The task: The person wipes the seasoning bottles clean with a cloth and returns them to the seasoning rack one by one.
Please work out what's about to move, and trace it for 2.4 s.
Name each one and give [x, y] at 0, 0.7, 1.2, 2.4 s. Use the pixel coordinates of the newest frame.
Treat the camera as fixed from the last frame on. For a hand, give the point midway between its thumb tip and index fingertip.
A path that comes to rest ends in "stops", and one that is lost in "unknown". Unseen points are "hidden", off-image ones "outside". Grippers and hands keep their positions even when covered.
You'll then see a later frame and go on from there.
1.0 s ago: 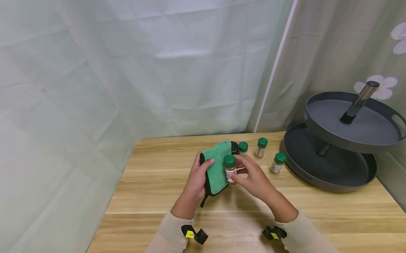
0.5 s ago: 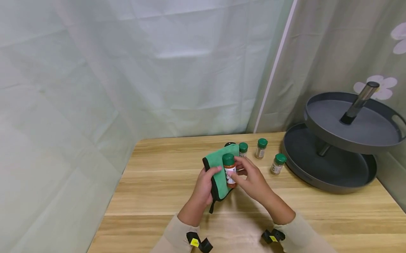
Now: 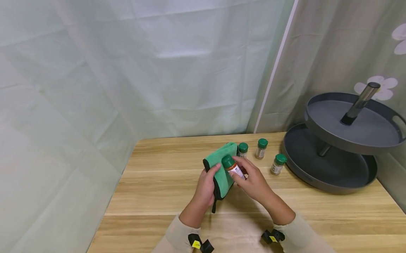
right hand: [224, 166] [224, 167] [219, 175] [222, 171]

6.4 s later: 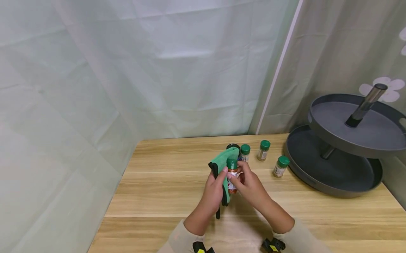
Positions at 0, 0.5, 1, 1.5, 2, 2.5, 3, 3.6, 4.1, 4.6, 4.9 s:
green cloth with black trim: [223, 164] [218, 164] [224, 168] [216, 162] [218, 163] [221, 165] [214, 161] [222, 166] [217, 163] [216, 162] [221, 165]
left hand: [219, 164] [216, 163] [222, 165] [212, 161] [213, 161] [216, 163] [210, 159] [218, 163] [214, 162] [212, 161] [217, 163]
right hand: [224, 170] [221, 172] [228, 164] [220, 170] [223, 167] [226, 163] [219, 169] [227, 162] [221, 170] [221, 169] [226, 165]

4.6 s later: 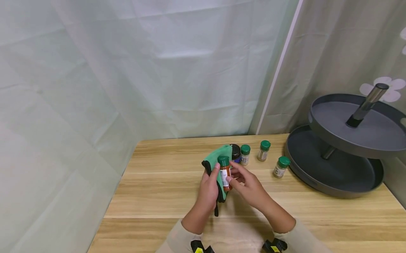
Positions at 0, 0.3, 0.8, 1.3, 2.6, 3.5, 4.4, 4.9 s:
green cloth with black trim: [216, 162] [221, 165] [217, 163] [217, 163] [218, 164] [214, 161] [225, 176] [227, 181]
green-capped bottle of red seasoning: [225, 174] [230, 168] [226, 171] [226, 170] [227, 171] [224, 174] [234, 164] [236, 165]
right hand: [221, 170] [226, 166] [222, 170] [223, 168] [223, 169] [220, 172] [229, 164] [229, 166]

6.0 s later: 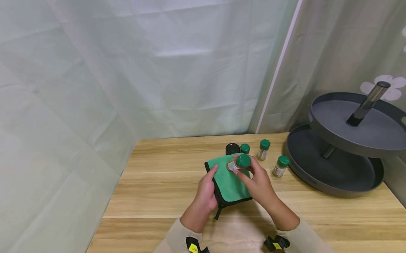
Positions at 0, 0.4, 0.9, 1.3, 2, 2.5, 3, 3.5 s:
green cloth with black trim: [226, 180] [224, 180] [223, 177] [226, 179] [223, 177] [224, 178] [222, 175] [220, 173]
green-capped bottle of red seasoning: [239, 164] [233, 169] [238, 165] [237, 165] [236, 165] [236, 167] [236, 166] [249, 159]
left hand: [214, 165] [213, 164] [211, 163] [214, 165] [212, 163] [217, 167] [213, 165] [207, 162]
right hand: [229, 164] [224, 169] [228, 165] [227, 165] [228, 166] [226, 167] [227, 168] [239, 160]

